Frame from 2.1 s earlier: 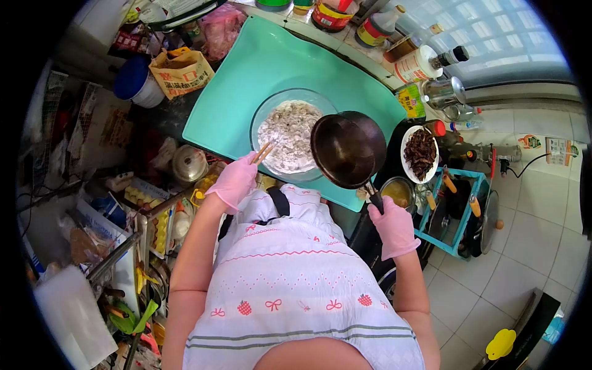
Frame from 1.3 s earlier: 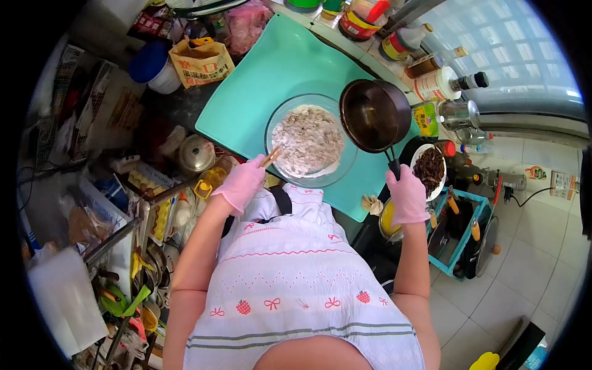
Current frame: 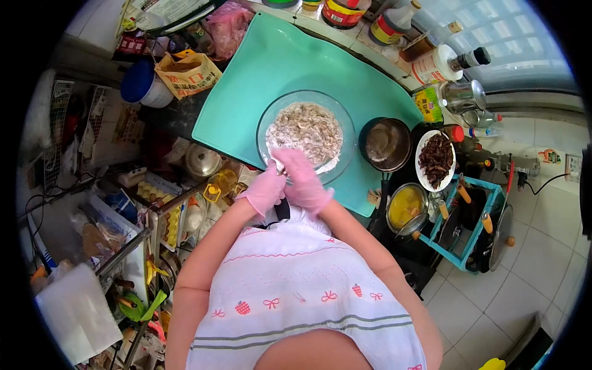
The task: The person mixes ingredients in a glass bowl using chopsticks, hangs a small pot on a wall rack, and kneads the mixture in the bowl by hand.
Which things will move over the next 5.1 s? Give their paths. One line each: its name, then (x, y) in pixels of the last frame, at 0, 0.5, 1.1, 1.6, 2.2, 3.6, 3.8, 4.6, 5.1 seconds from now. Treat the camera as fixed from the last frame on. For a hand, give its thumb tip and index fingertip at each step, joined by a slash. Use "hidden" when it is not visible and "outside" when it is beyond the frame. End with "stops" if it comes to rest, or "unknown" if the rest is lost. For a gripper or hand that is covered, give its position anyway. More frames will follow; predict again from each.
wooden chopstick: (278, 166) (296, 168) (287, 154) (291, 154) (303, 126) (299, 136) (326, 133) (297, 143) (304, 148)
wooden chopstick: (280, 168) (298, 168) (288, 154) (293, 154) (305, 127) (301, 137) (327, 134) (298, 144) (305, 149)
left hand: (283, 176)/(284, 170) (267, 148)/(269, 158) (267, 152)/(264, 152) (267, 157)/(262, 152) (263, 148)/(265, 157) (268, 167)/(262, 149) (268, 170)/(262, 150) (270, 176)/(264, 151) (270, 177)/(263, 151)
right hand: (281, 180)/(277, 155) (280, 165)/(284, 167) (270, 152)/(275, 151) (277, 152)/(281, 153) (283, 127)/(289, 127) (291, 130)/(292, 134) (312, 126)/(313, 131) (289, 134)/(292, 138) (294, 137)/(300, 147)

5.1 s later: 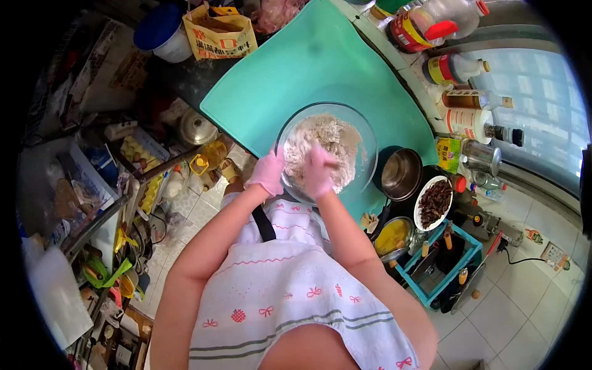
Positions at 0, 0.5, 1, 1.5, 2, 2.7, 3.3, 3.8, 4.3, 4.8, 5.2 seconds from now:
wooden chopstick: (326, 164) (320, 157) (303, 154) (311, 158) (343, 150) (360, 182) (334, 167) (334, 175) (320, 177) (373, 168) (349, 131)
wooden chopstick: (327, 166) (321, 158) (305, 156) (312, 159) (343, 152) (359, 185) (334, 170) (334, 178) (320, 179) (373, 170) (349, 133)
left hand: (278, 179)/(278, 151) (279, 169)/(277, 149) (279, 178)/(279, 150) (280, 175)/(278, 152) (279, 166)/(279, 151) (279, 168)/(278, 152) (279, 175)/(278, 150) (278, 163)/(277, 147) (276, 165)/(277, 144) (276, 168)/(277, 147) (276, 161)/(278, 144)
right hand: (320, 149)/(321, 160) (310, 152)/(315, 159) (292, 154)/(294, 154) (298, 148)/(304, 153) (331, 136)/(330, 146) (344, 158)/(338, 174) (323, 148)/(321, 161) (320, 158)/(321, 165) (305, 162)/(308, 167) (366, 151)/(366, 162) (334, 119)/(336, 131)

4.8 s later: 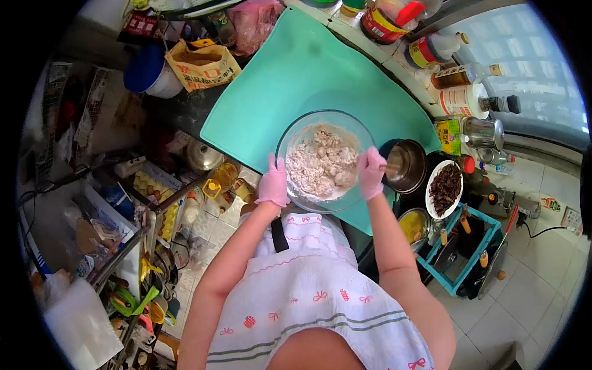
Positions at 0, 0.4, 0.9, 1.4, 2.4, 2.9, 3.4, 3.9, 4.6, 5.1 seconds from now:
wooden chopstick: (373, 166) (342, 133) (347, 168) (348, 188) (353, 169) (354, 169) (375, 158) (356, 152) (373, 154) (370, 184)
wooden chopstick: (373, 167) (342, 135) (348, 170) (348, 190) (354, 171) (354, 170) (375, 159) (357, 153) (374, 157) (370, 187)
left hand: (280, 181)/(277, 162) (278, 175)/(277, 159) (280, 176)/(278, 159) (281, 172)/(278, 160) (285, 168)/(272, 152) (280, 172)/(279, 157) (279, 173)/(278, 157) (282, 171)/(273, 154) (284, 167)/(267, 151) (285, 166)/(279, 150)
right hand: (363, 149)/(365, 161) (325, 125)/(329, 136) (337, 152)/(334, 169) (331, 171)/(333, 181) (331, 159)/(335, 166) (331, 160)/(336, 163) (351, 147)/(354, 158) (339, 141)/(342, 150) (369, 140)/(362, 152) (360, 180)/(363, 176)

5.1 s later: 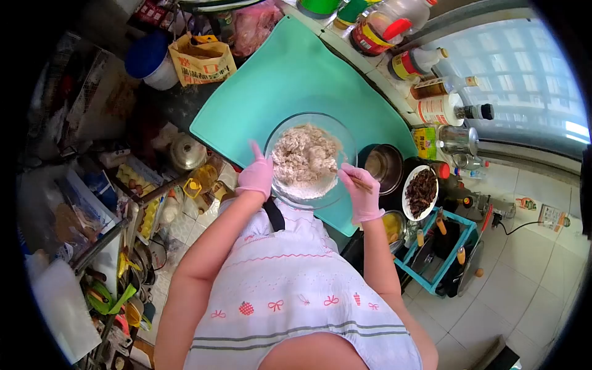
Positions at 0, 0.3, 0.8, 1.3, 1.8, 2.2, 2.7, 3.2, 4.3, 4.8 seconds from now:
wooden chopstick: (352, 179) (334, 175) (301, 170) (294, 165) (289, 166) (294, 175) (291, 170) (288, 169) (282, 173) (287, 176)
wooden chopstick: (352, 181) (337, 178) (354, 191) (368, 179) (346, 184) (330, 191) (344, 197) (330, 197) (322, 184) (325, 187)
left hand: (272, 161)/(266, 146) (341, 189)/(352, 172) (314, 170)/(302, 172) (282, 169)/(274, 166) (280, 172)/(271, 169) (282, 182)/(280, 172) (279, 180)/(270, 181) (257, 184)/(268, 172) (267, 186)/(270, 170) (275, 191)/(277, 176)
right hand: (342, 175)/(345, 172) (325, 175)/(324, 168) (346, 186)/(346, 179) (375, 175)/(363, 174) (350, 182)/(338, 175) (330, 187)/(322, 180) (342, 193)/(337, 184) (325, 191)/(322, 185) (331, 195)/(330, 198) (334, 194)/(334, 201)

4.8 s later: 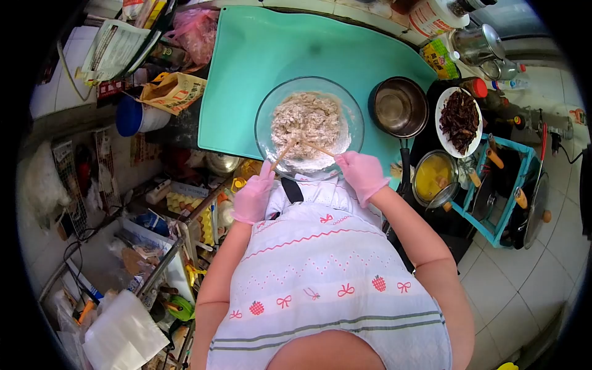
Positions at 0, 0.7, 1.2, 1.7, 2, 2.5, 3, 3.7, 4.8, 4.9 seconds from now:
wooden chopstick: (280, 157) (283, 158) (285, 158) (281, 157) (281, 156) (270, 160) (274, 146) (324, 138) (341, 133) (336, 102)
wooden chopstick: (327, 153) (334, 156) (330, 150) (350, 149) (330, 151) (329, 147) (324, 147) (327, 140) (341, 135) (338, 105)
left hand: (273, 176)/(270, 161) (272, 178)/(270, 160) (271, 183)/(272, 163) (270, 176)/(266, 163) (267, 172)/(268, 179) (254, 177)/(252, 171) (282, 148)/(273, 150) (281, 150)/(274, 141) (259, 138)/(272, 154) (266, 140)/(272, 151)
right hand: (339, 158)/(345, 165) (349, 163)/(353, 167) (347, 155)/(352, 162) (362, 156)/(368, 158) (345, 163)/(349, 166) (344, 158)/(346, 159) (322, 151)/(314, 142) (304, 131)/(307, 136) (315, 126)/(325, 137) (312, 97)/(323, 111)

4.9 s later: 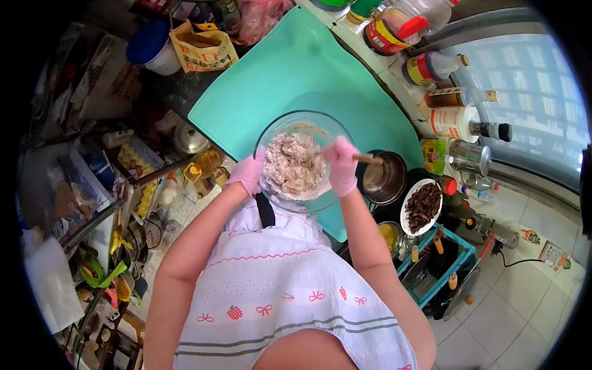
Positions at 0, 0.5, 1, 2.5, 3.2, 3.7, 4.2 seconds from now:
wooden chopstick: (352, 156) (328, 170) (351, 180) (344, 159) (346, 156) (341, 147) (336, 137)
wooden chopstick: (352, 159) (328, 172) (351, 184) (343, 164) (344, 162) (341, 153) (335, 145)
left hand: (264, 152)/(258, 162) (263, 167)/(257, 158) (264, 154)/(258, 162) (265, 149)/(260, 167) stops
right hand: (334, 141)/(335, 157) (314, 156)/(310, 161) (339, 170)/(339, 168) (334, 150)/(335, 146) (330, 148)/(332, 146) (323, 140)/(324, 137) (315, 134)/(315, 131)

